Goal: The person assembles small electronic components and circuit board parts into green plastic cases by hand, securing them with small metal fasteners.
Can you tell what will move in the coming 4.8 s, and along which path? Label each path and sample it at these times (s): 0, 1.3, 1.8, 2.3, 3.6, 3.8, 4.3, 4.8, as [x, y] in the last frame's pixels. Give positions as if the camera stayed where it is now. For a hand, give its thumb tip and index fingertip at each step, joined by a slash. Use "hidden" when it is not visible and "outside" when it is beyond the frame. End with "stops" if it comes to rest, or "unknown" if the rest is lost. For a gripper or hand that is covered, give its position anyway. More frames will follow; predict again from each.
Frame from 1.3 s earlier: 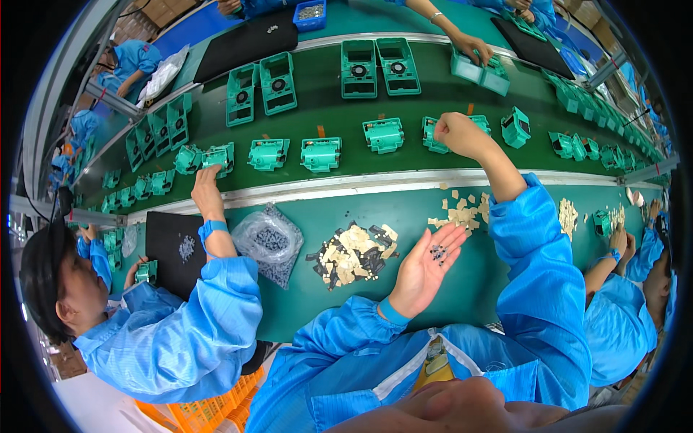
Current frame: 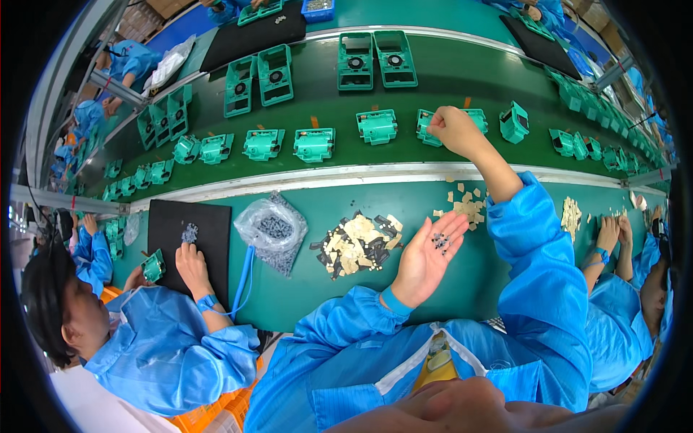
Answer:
right hand: [430, 130]/[438, 128] [460, 247]/[467, 243] [460, 242]/[465, 236] [457, 124]/[461, 123] [451, 125]/[455, 124] [450, 125]/[454, 123] [446, 125]/[449, 123] [441, 125]/[442, 122]

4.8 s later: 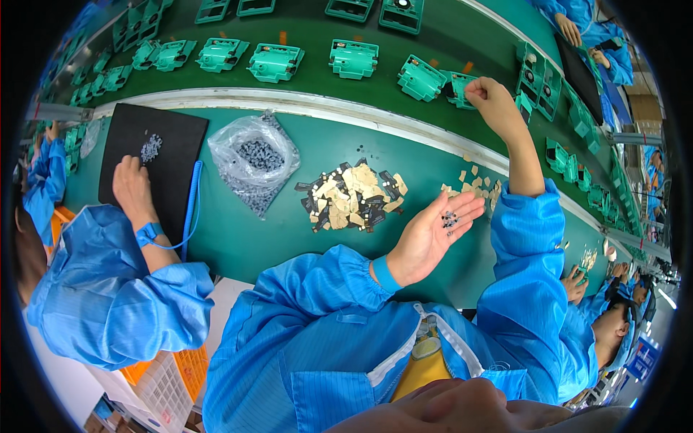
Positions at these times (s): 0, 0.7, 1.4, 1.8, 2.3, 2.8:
green plastic case with black insert: [524, 106] [524, 106] [496, 102] [494, 175] [455, 276] [455, 276]
handful of small dark gray parts: [448, 220] [448, 220] [428, 206] [416, 198] [442, 208] [455, 222]
left hand: [443, 189]/[474, 195] [442, 189]/[472, 194] [440, 200]/[453, 201] [411, 177]/[423, 179] [433, 179]/[459, 181] [447, 190]/[473, 199]
right hand: [468, 95]/[468, 92] [461, 92]/[462, 89] [496, 98]/[525, 80] [501, 187]/[507, 151] [473, 243]/[476, 235] [475, 225]/[477, 223]

